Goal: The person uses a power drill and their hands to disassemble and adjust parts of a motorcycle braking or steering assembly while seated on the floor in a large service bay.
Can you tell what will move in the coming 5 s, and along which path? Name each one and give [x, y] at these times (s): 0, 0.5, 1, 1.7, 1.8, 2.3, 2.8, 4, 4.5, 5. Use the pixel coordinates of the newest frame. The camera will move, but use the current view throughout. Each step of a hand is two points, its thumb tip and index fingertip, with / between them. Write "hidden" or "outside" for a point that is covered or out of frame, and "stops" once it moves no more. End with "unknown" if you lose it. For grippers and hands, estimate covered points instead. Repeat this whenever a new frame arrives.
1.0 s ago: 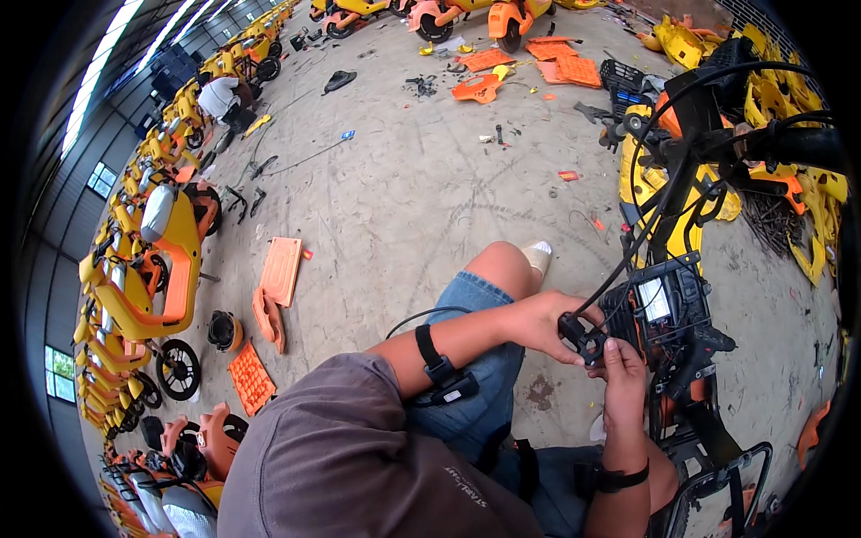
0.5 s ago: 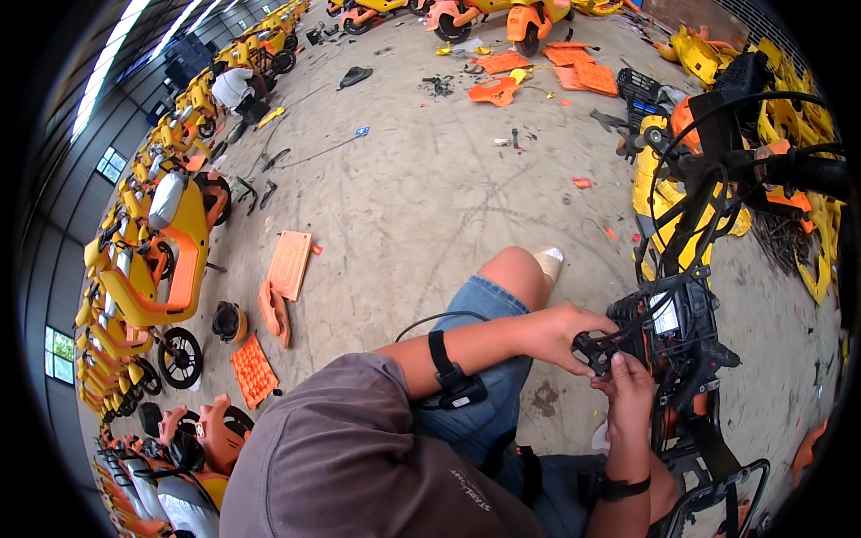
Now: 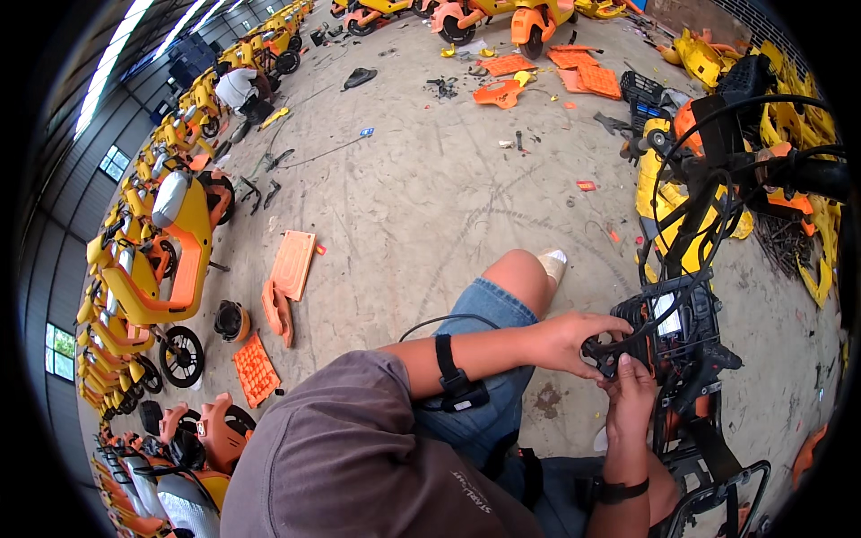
left hand: [595, 378]/[629, 327] [602, 383]/[627, 334] [594, 385]/[616, 346] [594, 381]/[610, 349] [594, 381]/[610, 349] [593, 381]/[611, 351] [592, 382]/[610, 352] [593, 383]/[612, 349] stops

